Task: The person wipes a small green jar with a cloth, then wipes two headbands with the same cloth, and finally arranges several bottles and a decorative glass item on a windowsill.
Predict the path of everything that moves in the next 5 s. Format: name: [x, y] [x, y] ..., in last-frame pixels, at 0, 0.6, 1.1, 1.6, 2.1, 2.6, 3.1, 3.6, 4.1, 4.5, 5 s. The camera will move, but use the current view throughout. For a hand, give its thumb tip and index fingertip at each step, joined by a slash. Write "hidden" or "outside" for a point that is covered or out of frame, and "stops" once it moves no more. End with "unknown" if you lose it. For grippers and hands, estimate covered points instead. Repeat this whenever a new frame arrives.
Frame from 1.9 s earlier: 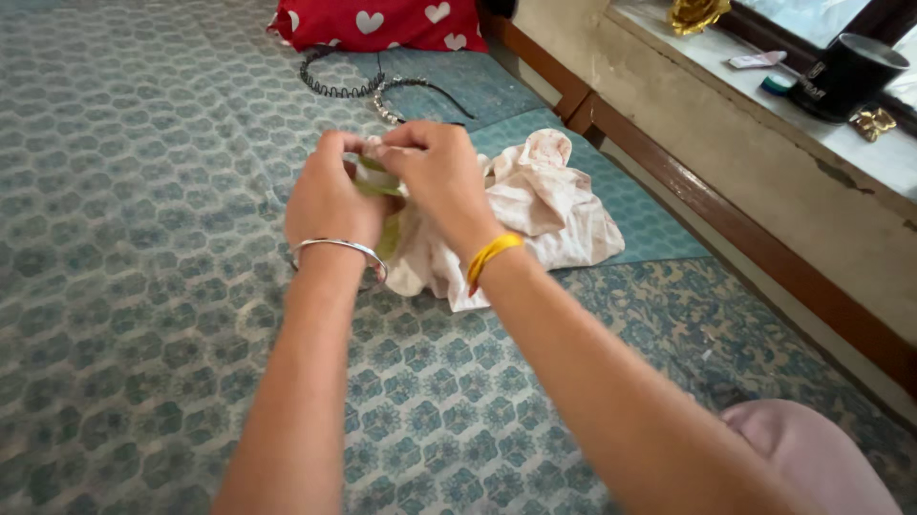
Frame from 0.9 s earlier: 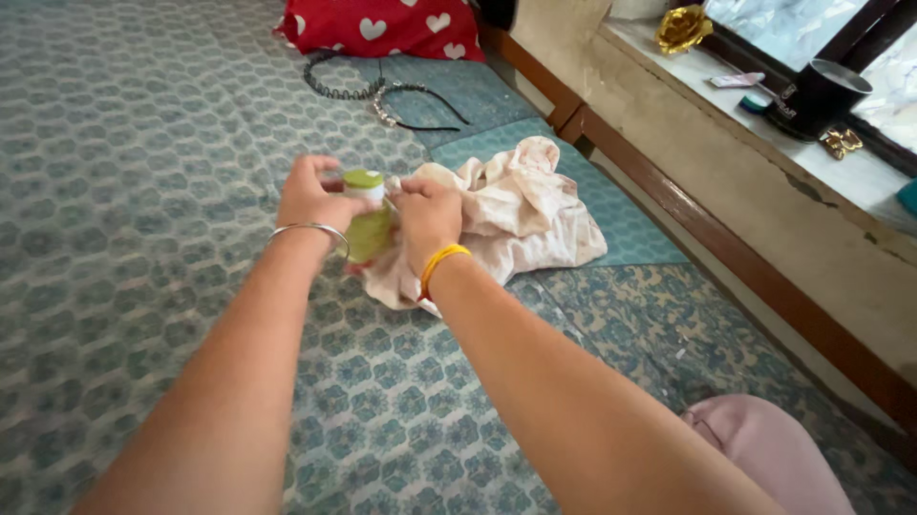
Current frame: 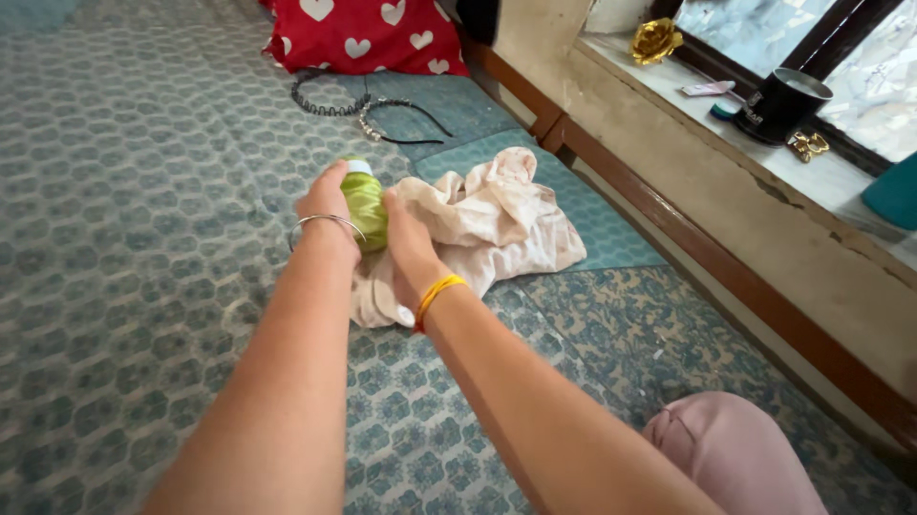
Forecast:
small green jar: [364, 207] [386, 194] [389, 220] [359, 232] [370, 258] [350, 261] [313, 264] [331, 258] [322, 242] [318, 243] [323, 221]
cream floral cloth: [484, 232] [497, 225] [505, 225] [481, 225] [478, 229] [476, 235] [473, 237] [478, 235] [475, 232] [476, 232] [472, 222]
left hand: [340, 160]/[347, 171] [403, 186]/[360, 163] [359, 177]/[394, 196] [321, 205]/[355, 208] [381, 256]/[358, 234] [381, 274]/[327, 241] [346, 275]/[285, 242] [341, 263]/[317, 228] [336, 257]/[314, 211] [337, 257]/[316, 213] [342, 254]/[320, 198]
right hand: [392, 190]/[371, 206] [423, 191]/[410, 187] [415, 155]/[394, 162] [379, 223]/[374, 214] [391, 252]/[385, 233] [390, 266]/[387, 258] [388, 265]/[386, 252] [349, 244]/[343, 227] [330, 216]/[327, 206] [342, 236]/[329, 220] [346, 200]/[339, 185]

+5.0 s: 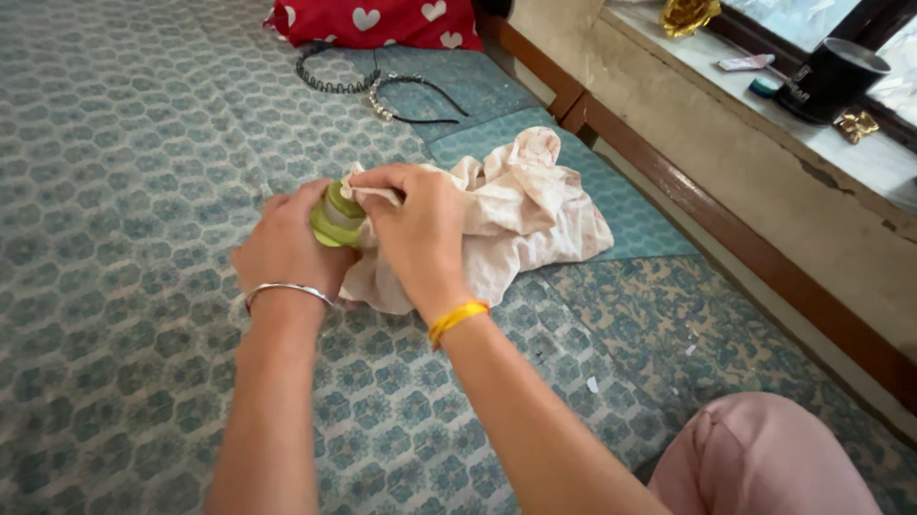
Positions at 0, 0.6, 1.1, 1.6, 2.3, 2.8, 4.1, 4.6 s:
small green jar: [337, 216] [345, 229] [338, 237] [366, 188] [352, 181] [350, 167] [350, 206] [361, 192]
cream floral cloth: [502, 219] [515, 225] [510, 228] [529, 226] [514, 221] [521, 224] [509, 229] [515, 234]
left hand: [357, 251]/[334, 190] [351, 201]/[348, 192] [304, 188]/[340, 207] [332, 141]/[355, 155] [294, 159]/[338, 156] [315, 144]/[329, 142] [331, 178]/[337, 183] [334, 177]/[362, 186]
right hand: [363, 193]/[356, 177] [376, 189]/[372, 153] [365, 245]/[339, 218] [395, 188]/[384, 160] [393, 168]/[392, 150] [394, 182]/[386, 151] [390, 204]/[392, 206] [373, 180]/[388, 170]

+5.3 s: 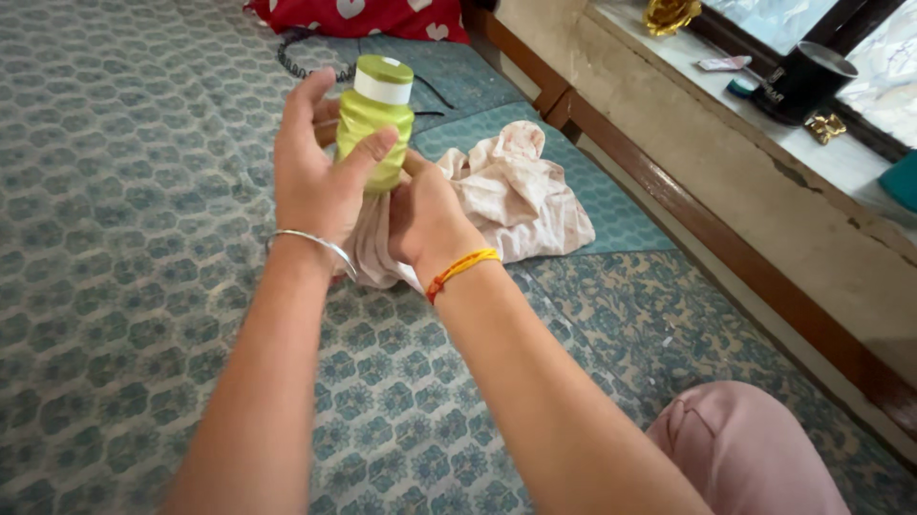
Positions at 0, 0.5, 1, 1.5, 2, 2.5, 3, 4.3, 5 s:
small green jar: [375, 124] [386, 99] [317, 76] [396, 61] [482, 59] [622, 32] [736, 59] [880, 109] [881, 109]
cream floral cloth: [494, 203] [497, 207] [470, 209] stops
left hand: [399, 137]/[336, 75] [420, 129]/[357, 60] [350, 92]/[278, 50] [381, 21]/[376, 29] [468, 61]/[462, 39] [586, 41]/[606, 18] [689, 79]/[709, 46] [785, 145]/[806, 130] [790, 153]/[806, 131]
right hand: [389, 145]/[349, 145] [416, 122]/[379, 119] [373, 106]/[365, 44] [379, 91]/[416, 23] [471, 73]/[509, 24] [619, 55]/[658, 7] [733, 72]/[773, 35] [860, 116]/outside [851, 117]/outside

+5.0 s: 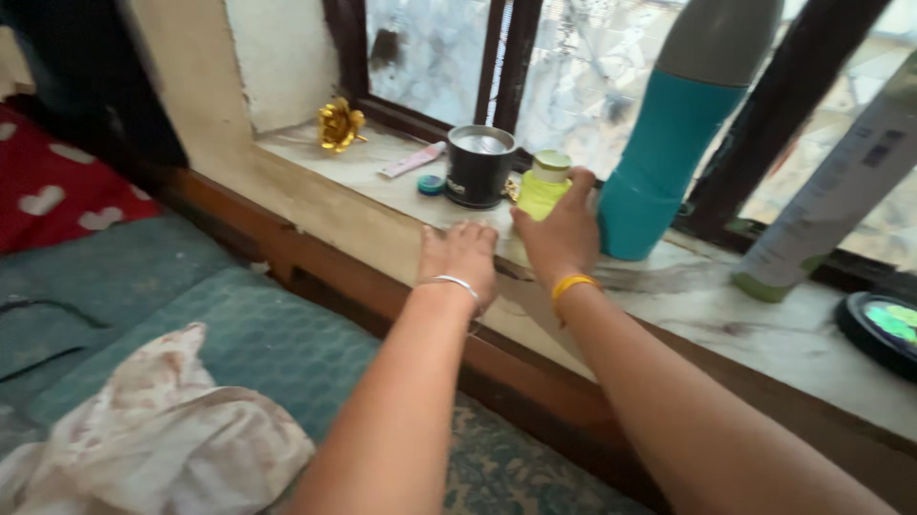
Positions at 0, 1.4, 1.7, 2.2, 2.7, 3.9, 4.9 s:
small green jar: [543, 189] [540, 213] stops
cream floral cloth: [158, 436] [158, 436] [158, 436] [158, 436] [158, 436] [158, 436] outside
beaded black headband: [43, 336] [43, 336] [43, 336] [43, 336] [57, 329] outside outside
left hand: [479, 265]/[489, 232] outside outside outside outside outside outside
right hand: [514, 210]/[569, 176] outside outside outside outside outside outside

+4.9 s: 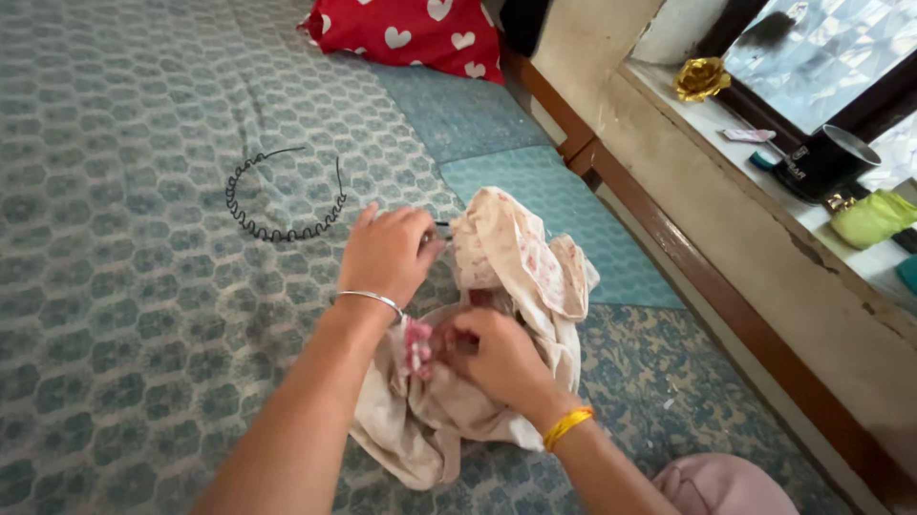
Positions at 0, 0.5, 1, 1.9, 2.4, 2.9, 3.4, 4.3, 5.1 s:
cream floral cloth: [487, 336] [564, 285] [563, 328] [530, 307] [569, 257] [531, 303] [551, 279] [551, 295] [500, 307]
beaded black headband: [434, 232] [405, 229] [324, 298] [376, 184] [349, 173] [383, 199] [338, 194] [361, 185] [360, 170]
left hand: [441, 243]/[429, 235] [431, 212]/[411, 219] [452, 187]/[428, 225] [391, 44]/[357, 98] [428, 62]/[396, 90] [431, 72]/[399, 108] [422, 90]/[397, 117] [394, 49]/[369, 108] [326, 66]/[331, 114]
right hand: [446, 354]/[444, 340] [555, 235]/[576, 234] [460, 276]/[486, 271] [488, 192]/[484, 213] [535, 82]/[512, 86] [487, 186]/[447, 223] [492, 104]/[461, 112] [441, 134]/[442, 169] [507, 172]/[480, 174]

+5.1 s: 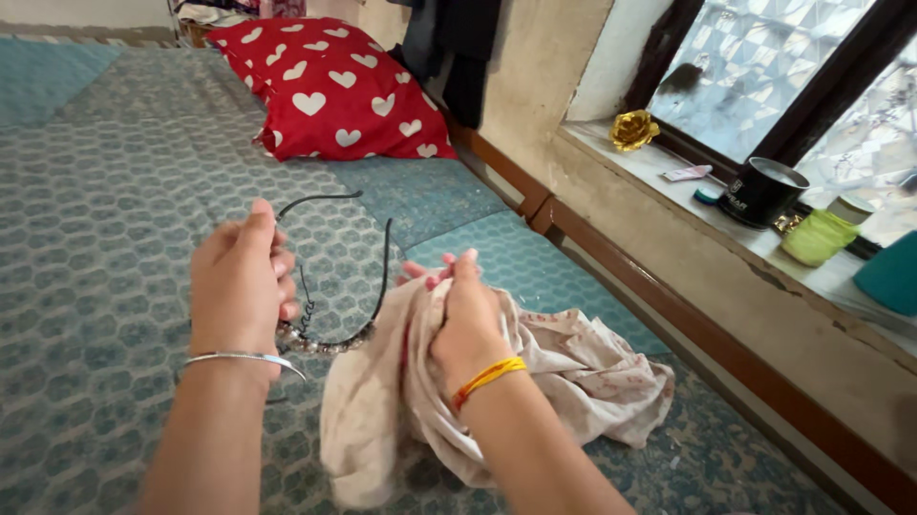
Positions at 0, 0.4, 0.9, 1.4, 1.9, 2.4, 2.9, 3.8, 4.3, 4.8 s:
cream floral cloth: [494, 379] [478, 376] [485, 369] [505, 372] [514, 383] [525, 373] [518, 372] [505, 379] [490, 405] [475, 417]
beaded black headband: [327, 275] [357, 286] [351, 306] [334, 314] [341, 332] [342, 289] [325, 259] [318, 280] [323, 270] [371, 313]
left hand: [266, 202]/[278, 242] [291, 196]/[302, 240] [270, 256]/[290, 307] [234, 238]/[313, 285] [345, 280]/[369, 302] [332, 258]/[358, 281] [313, 232]/[336, 249] [290, 258]/[298, 281] [215, 246]/[266, 290] [290, 297]/[301, 316]
right hand: [469, 251]/[443, 257] [450, 228]/[436, 264] [480, 244]/[454, 265] [478, 234]/[459, 244] [381, 257]/[376, 253] [367, 239]/[358, 226] [343, 238]/[344, 222] [361, 259]/[343, 266] [410, 279]/[394, 297] [411, 313]/[395, 330]

